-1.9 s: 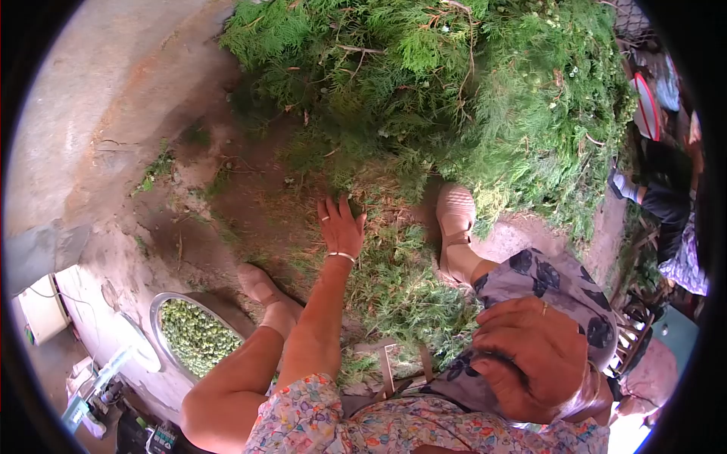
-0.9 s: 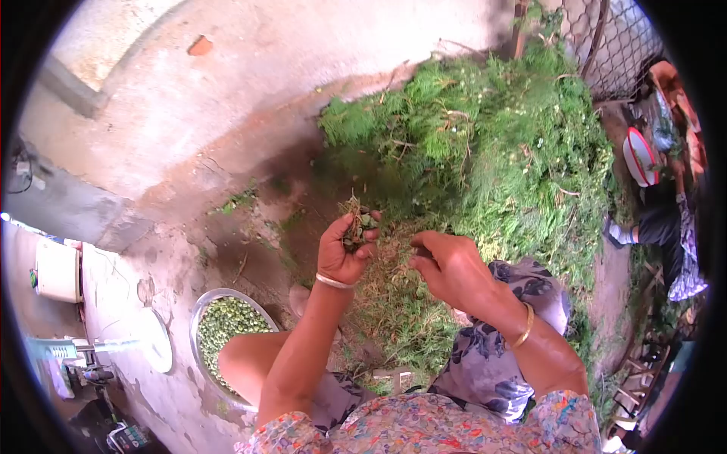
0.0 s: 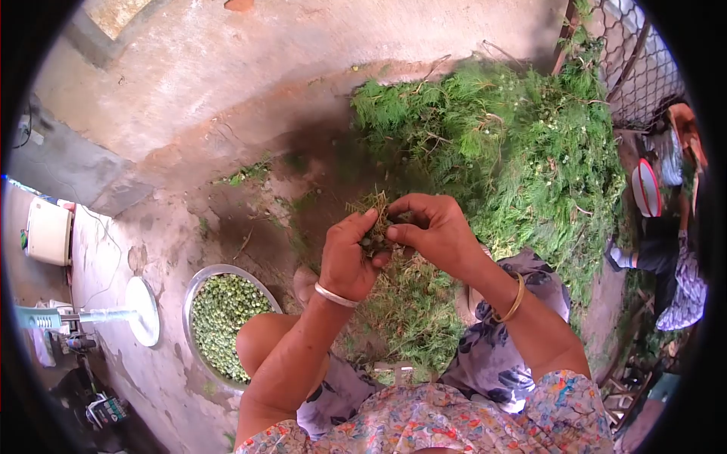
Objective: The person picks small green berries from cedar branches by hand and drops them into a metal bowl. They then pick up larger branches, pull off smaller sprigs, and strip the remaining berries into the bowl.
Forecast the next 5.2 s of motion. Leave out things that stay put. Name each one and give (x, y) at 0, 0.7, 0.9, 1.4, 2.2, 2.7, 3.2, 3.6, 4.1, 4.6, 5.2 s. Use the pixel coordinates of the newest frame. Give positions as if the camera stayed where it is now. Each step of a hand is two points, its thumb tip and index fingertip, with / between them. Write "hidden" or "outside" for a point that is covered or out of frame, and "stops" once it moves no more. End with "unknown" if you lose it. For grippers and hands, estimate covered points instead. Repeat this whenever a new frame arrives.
clump of cedar bits and berries: (375, 227) (373, 224) (378, 223) (365, 221) (370, 218) (370, 219) (371, 221) (367, 226) (384, 242) (375, 234) (382, 235)
handful of green berries: hidden hidden hidden (402, 218) (403, 211) (404, 207) (417, 227) (412, 220) hidden hidden (432, 225)
left hand: (367, 211)/(380, 216) (366, 207)/(377, 209) (371, 207)/(381, 209) (354, 198)/(372, 200) (360, 201)/(379, 199) (349, 198)/(376, 196) (350, 201)/(378, 196) (354, 203)/(375, 204) (368, 207)/(396, 216) (350, 203)/(386, 211) (354, 199)/(395, 210)
right hand: (394, 227)/(393, 221) (393, 223)/(392, 218) (398, 217)/(397, 216) (417, 191)/(409, 203) (416, 199)/(417, 205) (412, 209)/(407, 210) (394, 227)/(397, 224) (415, 199)/(405, 205) (402, 224)/(402, 227) (417, 253)/(415, 247) (424, 212)/(417, 217)

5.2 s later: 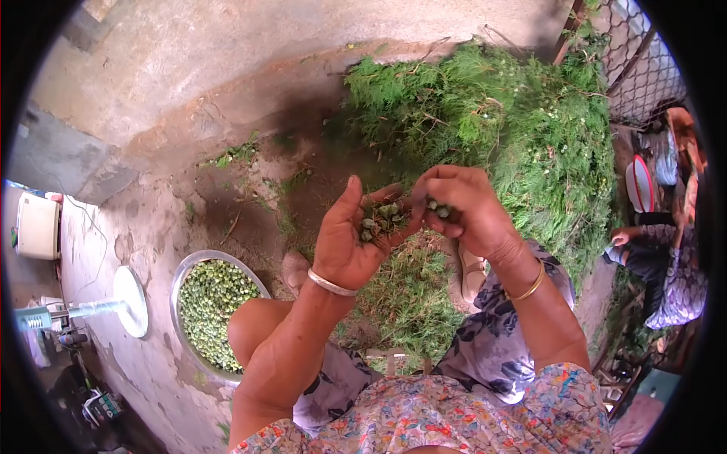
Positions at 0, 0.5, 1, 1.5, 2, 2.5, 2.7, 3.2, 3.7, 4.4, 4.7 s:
clump of cedar bits and berries: (383, 219) (387, 217) (388, 225) (381, 216) (392, 220) (391, 222) (393, 233) (390, 235) (385, 221) (392, 220) (392, 221)
left hand: (352, 179)/(397, 192) (352, 177)/(398, 191) (360, 180)/(404, 198) (347, 178)/(394, 189) (375, 190)/(404, 196) (384, 192)/(404, 198) (395, 205)/(405, 209) (397, 210)/(404, 217) (374, 189)/(398, 192) (358, 176)/(412, 186) (357, 180)/(413, 190)
right hand: (431, 195)/(423, 200) (425, 192)/(421, 202) (410, 212)/(406, 208) (416, 211)/(408, 212) (417, 199)/(414, 203) (415, 200)/(408, 200) (415, 204)/(409, 210) (413, 206)/(412, 212) (449, 175)/(438, 186) (413, 217)/(414, 215) (412, 222)/(411, 218)

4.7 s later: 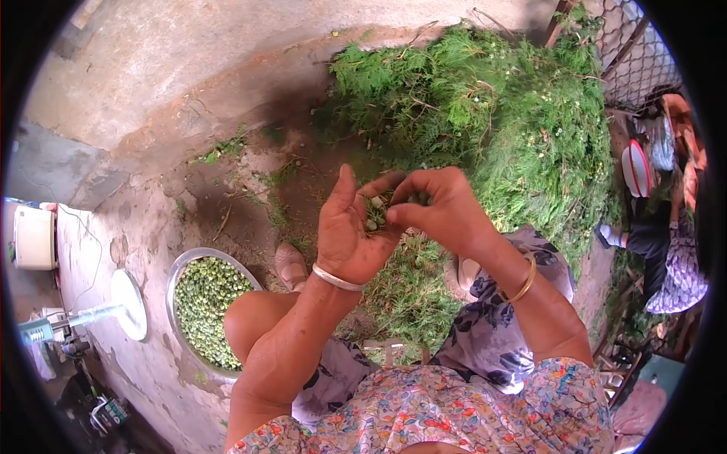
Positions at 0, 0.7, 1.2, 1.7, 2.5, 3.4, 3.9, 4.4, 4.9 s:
clump of cedar bits and berries: (378, 211) (391, 223) (383, 225) (376, 213) (389, 207) (377, 213) (370, 223) hidden hidden
handful of green berries: (419, 199) (433, 183) (424, 193) (433, 188) (430, 191) (413, 204) (398, 214) (429, 200) (240, 293)
left hand: (340, 169)/(400, 177) (393, 193)/(399, 199) (386, 200)/(392, 203) (367, 179)/(387, 193) (346, 167)/(400, 181) (342, 167)/(397, 183) (345, 168)/(395, 182) (385, 209)/(396, 202) (414, 238)/(407, 227)
right hand: (399, 212)/(398, 206) (406, 188)/(409, 189) (399, 190)/(405, 194) (426, 161)/(414, 169) (413, 193)/(412, 191) (397, 206)/(399, 205) (385, 222)/(386, 220) (431, 177)/(410, 181) (207, 256)/(214, 265)

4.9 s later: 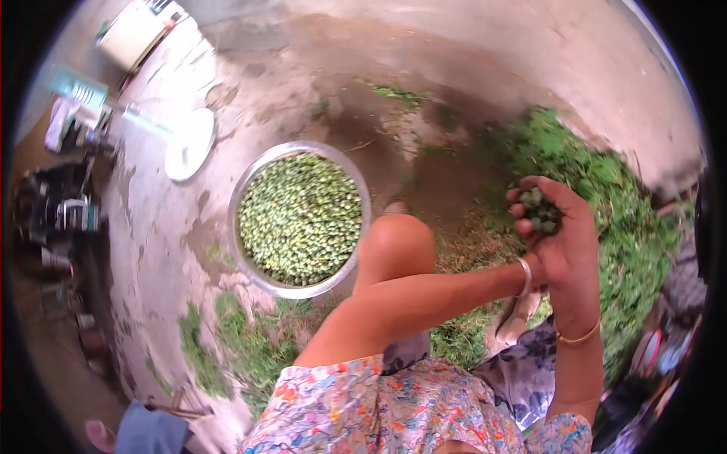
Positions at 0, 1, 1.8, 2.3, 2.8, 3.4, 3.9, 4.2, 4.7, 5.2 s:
small handful of green berries: hidden hidden hidden (503, 260) (485, 271) (461, 283) (465, 253) (466, 233) (465, 236) (458, 236)
left hand: (578, 260)/(580, 252) (520, 282)/(521, 273) (487, 281)/(486, 278) (505, 266)/(506, 262) (503, 264)/(502, 267) (461, 285)/(465, 284) (477, 232)/(475, 228) (474, 230)/(472, 231) (466, 239)/(465, 233) (464, 226)/(463, 227)
right hand: (546, 174)/(530, 181) (587, 246)/(576, 248) (628, 284)/(615, 287) (634, 294)/(622, 294) (626, 287)/(615, 292) (622, 281)/(610, 286) (618, 279)/(606, 286) (619, 282)/(608, 287) stops

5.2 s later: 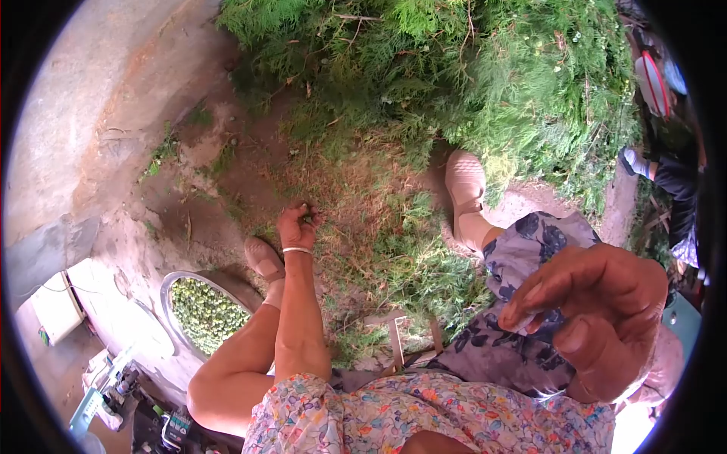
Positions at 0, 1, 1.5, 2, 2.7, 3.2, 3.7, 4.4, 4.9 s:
small handful of green berries: (308, 217) (330, 193) hidden hidden (293, 151) (293, 218) (291, 193) hidden hidden
left hand: (301, 202)/(304, 199) (334, 180)/(336, 180) (351, 158)/(347, 155) (362, 135)/(358, 132) (296, 148)/(287, 149) (289, 208)/(293, 204) (285, 187)/(287, 177) (390, 246)/(415, 216) (333, 312)/(331, 309)
right hand: (570, 324)/(547, 289) (581, 303)/(560, 270) (570, 303)/(551, 273) (569, 297)/(551, 265) (541, 284)/(519, 261) (529, 323)/(514, 286) (521, 315)/(506, 276) (435, 277)/(445, 260) (373, 321)/(391, 251)

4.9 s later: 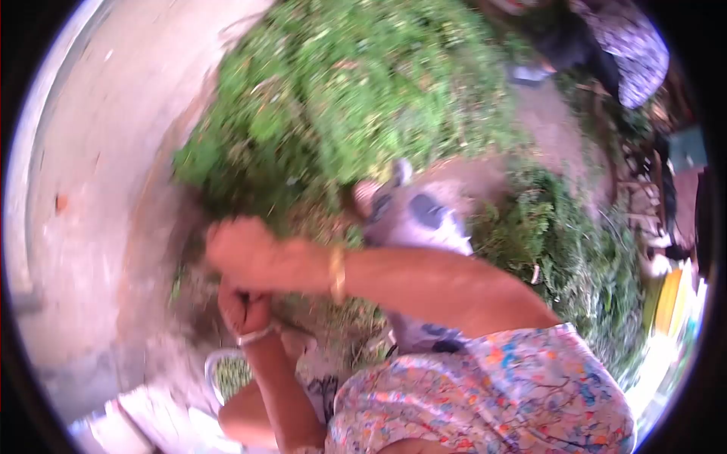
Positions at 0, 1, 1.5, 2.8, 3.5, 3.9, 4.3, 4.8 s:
pile of small cedar scraps: (359, 329) (359, 329) (359, 329) (359, 329) (404, 282) (377, 275) (338, 251) (401, 288)
left hand: (231, 278)/(229, 276) (213, 405)/(207, 405) (311, 267)/(308, 263) (292, 309)/(281, 302) (414, 287)/(388, 272) (399, 294)/(392, 278) (366, 258)/(356, 244) (382, 264)/(367, 240)
right hand: (236, 270)/(228, 239) (272, 221)/(270, 216) (292, 225)/(292, 216) (425, 187)/(422, 177) (411, 285)/(409, 278) (337, 205)/(334, 195) (338, 198)/(334, 186) (412, 280)/(406, 271)

